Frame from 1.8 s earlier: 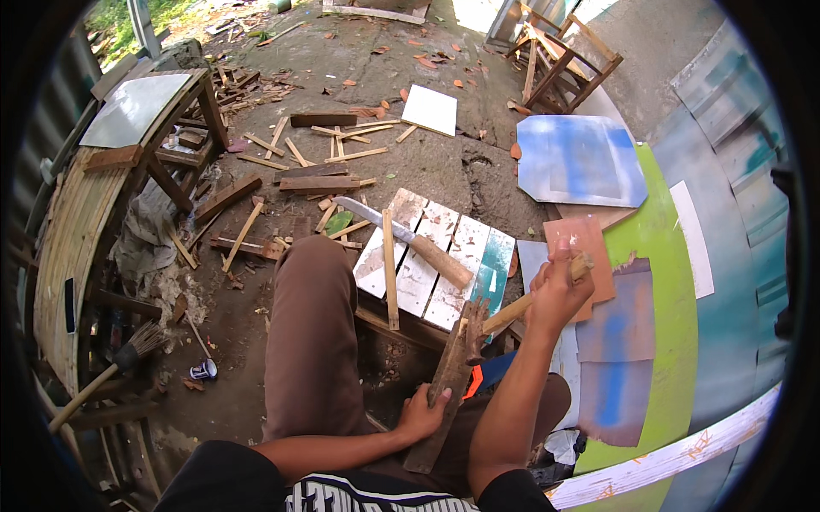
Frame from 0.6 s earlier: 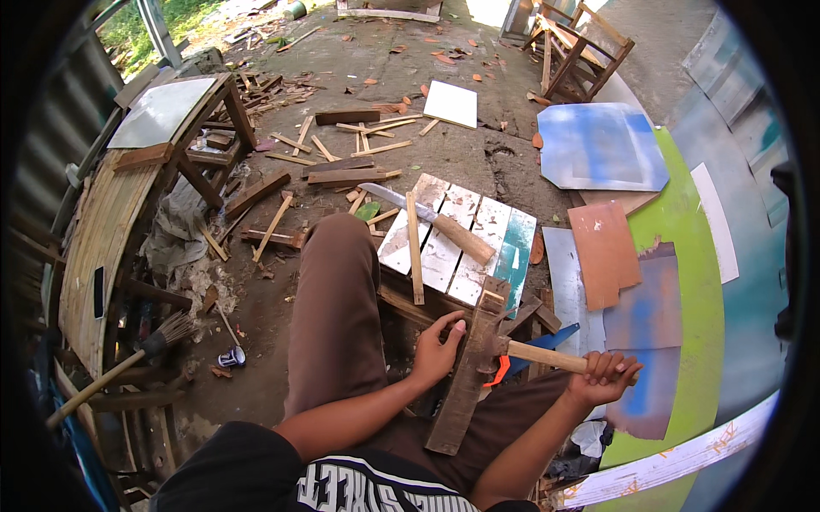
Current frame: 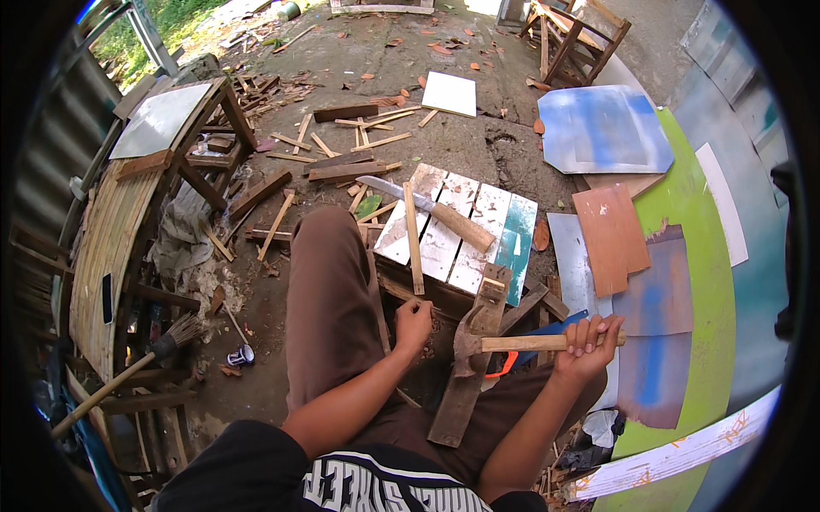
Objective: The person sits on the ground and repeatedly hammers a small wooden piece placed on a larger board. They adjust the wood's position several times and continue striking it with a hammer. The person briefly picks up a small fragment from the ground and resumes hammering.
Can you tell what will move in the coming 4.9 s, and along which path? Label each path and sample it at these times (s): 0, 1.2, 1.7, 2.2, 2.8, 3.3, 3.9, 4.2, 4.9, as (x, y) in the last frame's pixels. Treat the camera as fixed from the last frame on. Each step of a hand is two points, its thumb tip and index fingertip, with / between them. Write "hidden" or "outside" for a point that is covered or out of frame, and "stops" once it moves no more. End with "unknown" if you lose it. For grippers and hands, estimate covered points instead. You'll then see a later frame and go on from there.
claw hammer with wooden handle: (528, 343) (549, 266) (537, 246) (542, 258) (535, 271) (546, 333) (523, 351) (511, 348) (528, 355)
left hand: (430, 302)/(434, 312) (492, 297)/(490, 281) (492, 296)/(492, 279) (491, 299)/(479, 287) (467, 359)/(460, 371) (463, 355)/(464, 367) (451, 304)/(458, 311) (433, 295)/(443, 304) (436, 308)/(430, 301)
right hand: (624, 320)/(604, 331) (602, 187)/(592, 204) (572, 157)/(563, 176) (588, 181)/(578, 199) (576, 195)/(567, 215) (632, 346)/(605, 348) (622, 344)/(599, 352) (606, 331)/(583, 340) (623, 337)/(601, 342)

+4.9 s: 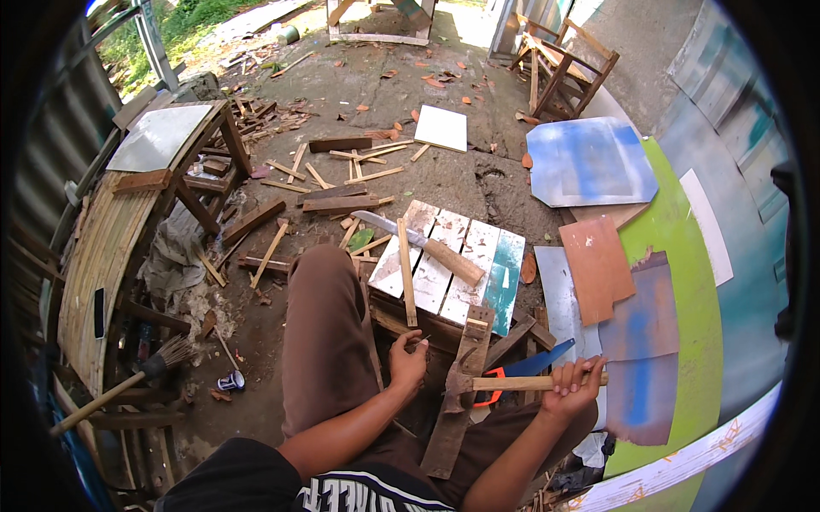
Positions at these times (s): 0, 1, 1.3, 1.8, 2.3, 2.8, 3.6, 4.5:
claw hammer with wooden handle: (518, 383) (529, 311) (529, 293) (527, 292) (518, 333) (536, 353) (528, 295) (524, 296)
left hand: (428, 339)/(421, 334) (475, 333)/(473, 319) (479, 338)/(478, 318) (480, 338)/(478, 318) (472, 341)/(472, 324) (469, 337)/(468, 320) (481, 339)/(478, 320) (479, 339)/(480, 318)
right hand: (609, 361)/(588, 368) (576, 230)/(567, 247) (547, 207)/(543, 226) (557, 205)/(553, 225) (582, 285)/(565, 307) (622, 334)/(602, 342) (554, 213)/(552, 227) (562, 210)/(558, 227)

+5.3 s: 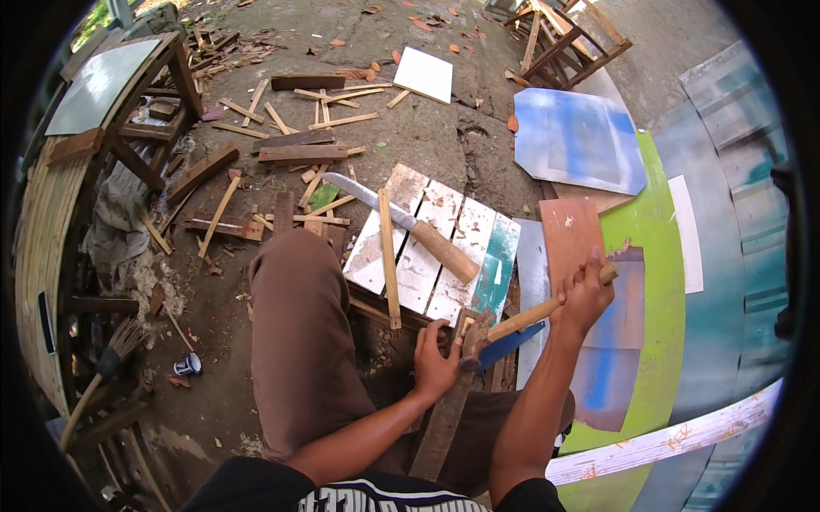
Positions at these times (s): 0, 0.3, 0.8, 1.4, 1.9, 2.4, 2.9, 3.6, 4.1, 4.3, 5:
claw hammer with wooden handle: (525, 317) (528, 362) (530, 311) (526, 298) (525, 312) (527, 327) (530, 367) (527, 397) (555, 398) (549, 399) (539, 401)
small pale wood block: (468, 324) (468, 324) (465, 323) (464, 322) (466, 324) (470, 320) (471, 319) (473, 319) (473, 319) (473, 319) (451, 309)
left hand: (457, 338)/(450, 321) (448, 334)/(442, 327) (462, 334)/(469, 314) (467, 337)/(472, 314) (462, 339)/(471, 315) (448, 342)/(462, 320) (441, 339)/(459, 321) (437, 318)/(433, 336) (446, 365)/(424, 352) (442, 360)/(425, 346) (457, 323)/(451, 307)
right hand: (601, 256)/(588, 275) (618, 345)/(597, 354) (592, 242)/(584, 256) (580, 212)/(573, 228) (593, 236)/(580, 259) (601, 269)/(585, 294) (619, 378)/(600, 377) (609, 397)/(595, 400) (617, 408)/(606, 406) (616, 405)/(605, 404) (613, 397)/(600, 396)

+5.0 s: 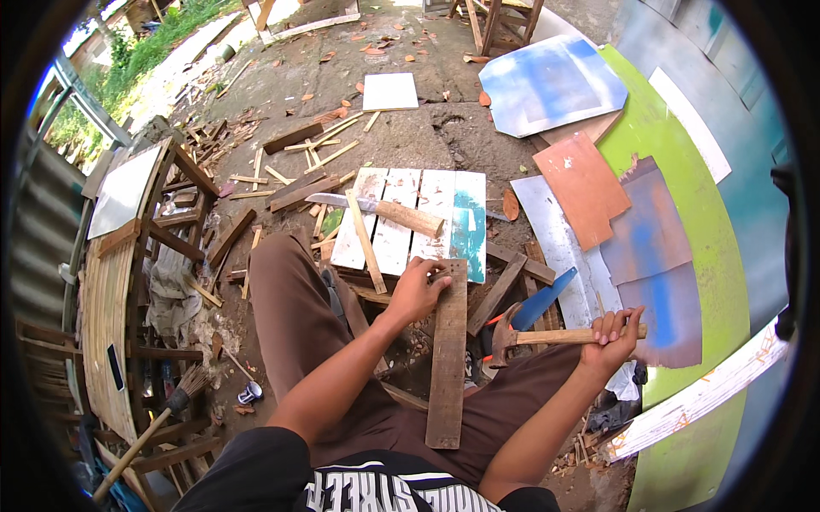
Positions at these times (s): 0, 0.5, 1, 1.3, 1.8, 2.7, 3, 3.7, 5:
claw hammer with wooden handle: (556, 337) (551, 333) (563, 335) (568, 335) (568, 334) (572, 338) (571, 336) (565, 332) (516, 232)
dark brown wooden plank: (447, 355) (447, 353) (461, 260) (469, 249) (475, 252) (469, 261) (466, 253) (469, 255) (455, 250)
small pale wood block: (438, 269) hidden hidden hidden hidden hidden hidden (428, 255) hidden
left hand: (447, 280)/(440, 269) (425, 327)/(446, 334) (450, 245)/(463, 261) (462, 226)/(463, 241) (478, 224)/(466, 224) (474, 233)/(463, 240) (473, 233)/(464, 235) (434, 258)/(431, 233) (456, 261)/(461, 246)
right hand: (644, 308)/(627, 312) (637, 302)/(621, 309) (644, 313)/(629, 317) (648, 319)/(633, 323) (646, 320)/(632, 323) (646, 320)/(632, 324) (646, 321)/(631, 323) (642, 311)/(626, 316) (504, 150)/(498, 176)

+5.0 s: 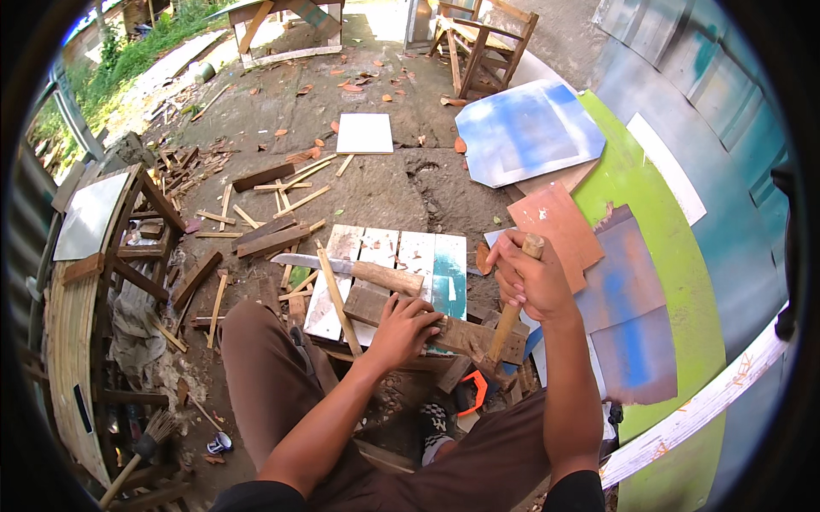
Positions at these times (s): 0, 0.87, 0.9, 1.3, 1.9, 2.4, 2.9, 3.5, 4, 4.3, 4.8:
claw hammer with wooden handle: (507, 320) (465, 293) (468, 292) (483, 299) (478, 313) (474, 296) (478, 306) (473, 355) (469, 344) (480, 356) (493, 343)
dark brown wooden plank: (438, 329) (424, 326) (424, 326) (428, 325) (415, 327) (422, 329) (418, 329) (428, 330) stops
small pale wood block: hidden (441, 322) (439, 321) (440, 320) (431, 302) (423, 305) (428, 304) (433, 301) stops
left hand: (435, 331)/(440, 315) (438, 338)/(435, 317) (437, 337)/(433, 316) (438, 331)/(430, 314) (423, 291)/(411, 301) (418, 294)/(409, 300) (418, 293)/(409, 302) (422, 293)/(415, 300) stops
right hand: (500, 232)/(491, 260) (412, 212)/(415, 222) (421, 207)/(421, 216) (458, 233)/(453, 222) (450, 243)/(446, 235) (439, 273)/(433, 272) (440, 305)/(439, 306) (457, 352)/(460, 361) (459, 338)/(461, 344) (484, 360)/(492, 369) (512, 290)/(508, 286)

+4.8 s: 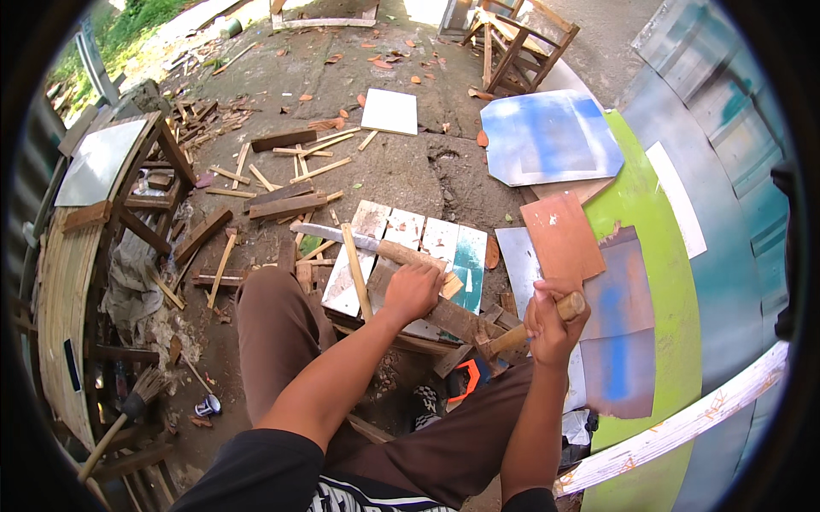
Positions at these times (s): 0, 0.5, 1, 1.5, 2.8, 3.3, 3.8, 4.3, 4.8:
claw hammer with wooden handle: (515, 337) (535, 328) (542, 322) (531, 336) (487, 389) (485, 375) (545, 372) (537, 349) (508, 312)
dark brown wooden plank: (442, 314) (455, 308) (464, 305) (463, 306) (460, 294) (455, 303) (459, 303) stops
small pale wood block: (451, 285) (462, 297) (472, 310) (446, 293) (437, 296) (443, 314) (448, 333) stops
left hand: (443, 277)/(433, 282) (454, 296)/(446, 292) (466, 322)/(470, 304) (443, 299)/(435, 294) (448, 282)/(457, 297) (459, 267)/(459, 285) (451, 345)/(448, 328) (433, 354)/(441, 329) (443, 353)/(441, 335)
right hand: (538, 291)/(536, 287) (567, 265)/(567, 258) (576, 259)/(575, 253) (581, 285)/(579, 277) (489, 343)/(494, 325) (474, 348)/(485, 319) (602, 332)/(589, 323) (613, 310)/(592, 312) (559, 221)/(547, 245)

